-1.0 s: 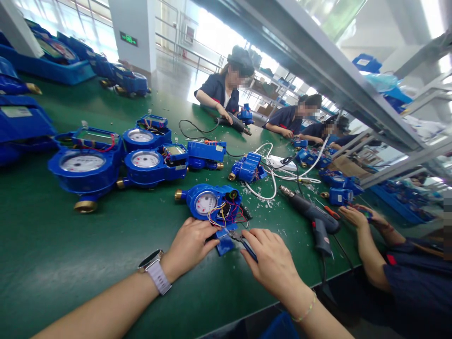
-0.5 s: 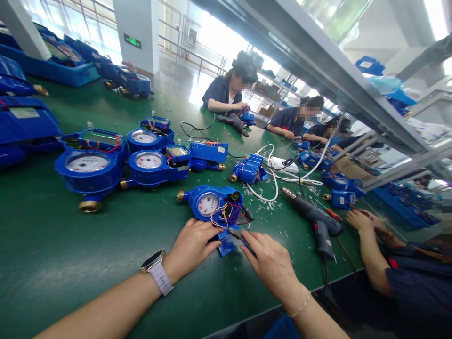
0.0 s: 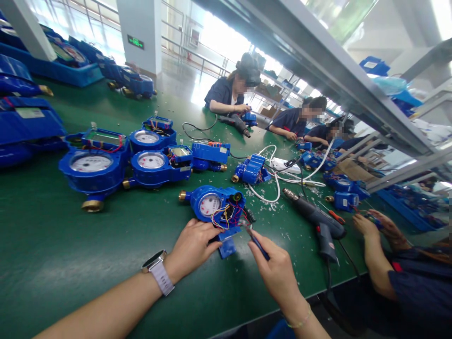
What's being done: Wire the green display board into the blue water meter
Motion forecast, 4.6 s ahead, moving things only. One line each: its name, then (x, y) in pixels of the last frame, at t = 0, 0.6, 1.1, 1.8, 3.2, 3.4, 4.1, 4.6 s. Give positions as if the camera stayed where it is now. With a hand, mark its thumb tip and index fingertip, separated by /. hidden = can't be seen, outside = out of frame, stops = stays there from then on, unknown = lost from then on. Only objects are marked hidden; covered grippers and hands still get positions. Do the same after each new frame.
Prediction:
blue-handled cutting pliers: (256, 241) (277, 236) (263, 233) (269, 235) stops
left hand: (221, 243)/(225, 235) (219, 241)/(222, 232) (217, 237)/(218, 230) (219, 239)/(215, 230) (219, 244)/(217, 224) (219, 246)/(217, 225) (217, 240)/(216, 231) (213, 241)/(218, 231)
right hand: (253, 242)/(248, 232) (275, 235)/(275, 227) (265, 235)/(266, 226) (262, 248)/(269, 232) (237, 251)/(229, 239) (238, 248)/(235, 233) (235, 251)/(236, 232) (240, 248)/(240, 231)

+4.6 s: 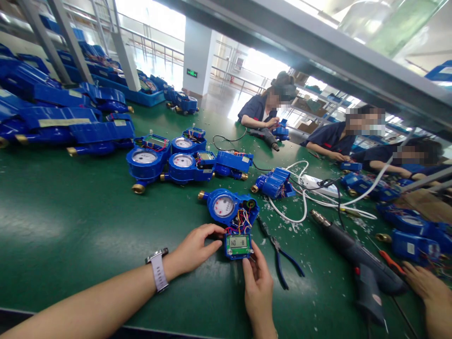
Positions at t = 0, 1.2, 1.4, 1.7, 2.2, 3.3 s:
left hand: (220, 242)/(227, 234) (221, 244)/(227, 232) (221, 244)/(226, 233) (221, 242)/(224, 233) (221, 245)/(227, 238) (246, 254)/(248, 230)

